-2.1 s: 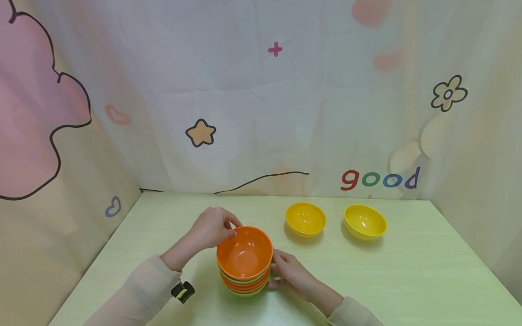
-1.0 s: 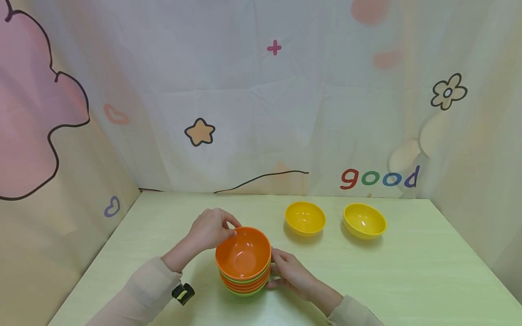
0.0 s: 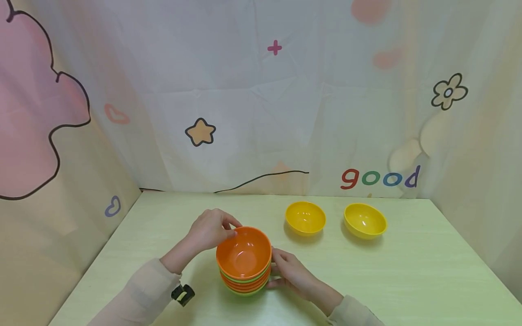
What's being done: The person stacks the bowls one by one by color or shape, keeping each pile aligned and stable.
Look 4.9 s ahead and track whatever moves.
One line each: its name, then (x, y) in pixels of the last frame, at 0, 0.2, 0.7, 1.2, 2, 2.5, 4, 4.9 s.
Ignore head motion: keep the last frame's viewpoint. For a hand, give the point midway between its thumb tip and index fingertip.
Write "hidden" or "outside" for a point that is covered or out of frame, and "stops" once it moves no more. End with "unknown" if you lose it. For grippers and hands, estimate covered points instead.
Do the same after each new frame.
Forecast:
left hand: (241, 226) (240, 224) (231, 223) (227, 231) (227, 241) (228, 245) stops
right hand: (264, 245) (265, 245) (265, 244) (266, 244) (266, 244) (265, 245) (267, 241) (273, 225)

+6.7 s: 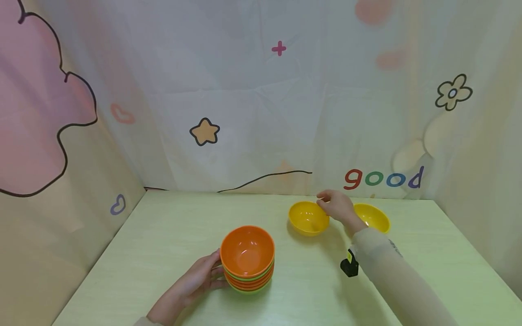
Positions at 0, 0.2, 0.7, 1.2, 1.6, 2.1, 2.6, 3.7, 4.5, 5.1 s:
yellow plastic bowl: (308, 219) (308, 219) (308, 219) (309, 218) (309, 218) (308, 217) (307, 218) (307, 221) (303, 222) (298, 217)
right hand: (316, 198) (320, 200) (323, 206) (321, 209) (321, 210) (321, 210) (321, 210) (320, 211) (313, 208) (307, 201)

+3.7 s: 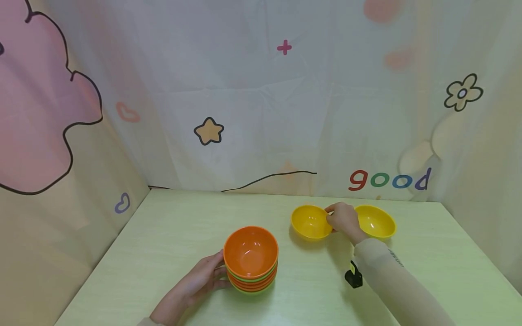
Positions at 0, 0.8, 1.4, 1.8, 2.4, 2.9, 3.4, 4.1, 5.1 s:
yellow plastic bowl: (312, 223) (308, 224) (302, 219) (298, 218) (290, 214) (277, 219) (263, 229) (254, 241) (251, 248)
right hand: (324, 212) (317, 209) (311, 202) (307, 200) (298, 196) (287, 197) (273, 204) (265, 215) (262, 222)

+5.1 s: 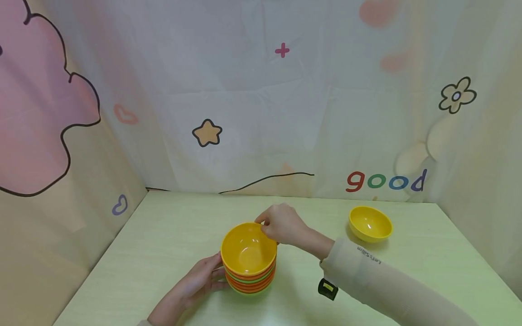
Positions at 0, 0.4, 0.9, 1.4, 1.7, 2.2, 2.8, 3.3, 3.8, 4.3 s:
right hand: (260, 223) (260, 223) (260, 224) (260, 224) (259, 224) (263, 218) (281, 212) (300, 209) (323, 200) (347, 200)

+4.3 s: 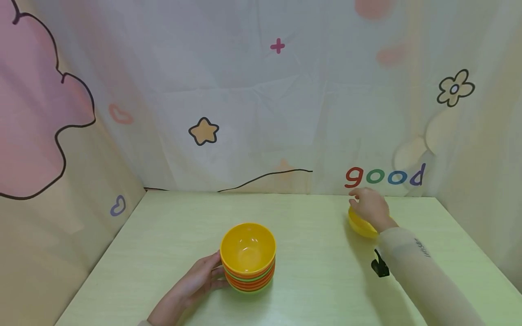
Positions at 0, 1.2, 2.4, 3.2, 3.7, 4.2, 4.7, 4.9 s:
yellow plastic bowl: (362, 225) (362, 225) (368, 220) (367, 220) (367, 219) (362, 220) (354, 223) (349, 224)
right hand: (346, 196) (380, 209) (380, 214) (380, 214) (379, 214) (375, 213) (365, 213) (359, 212)

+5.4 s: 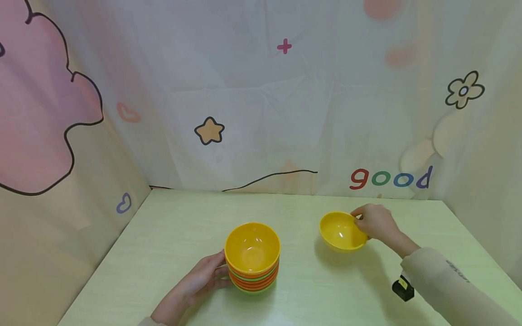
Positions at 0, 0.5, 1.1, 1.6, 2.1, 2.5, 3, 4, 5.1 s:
yellow plastic bowl: (343, 232) (336, 233) (325, 227) (312, 220) (298, 218) (283, 218) (269, 224) (253, 240) (253, 244)
right hand: (349, 217) (340, 215) (330, 207) (318, 199) (304, 196) (291, 197) (278, 200) (264, 215) (263, 220)

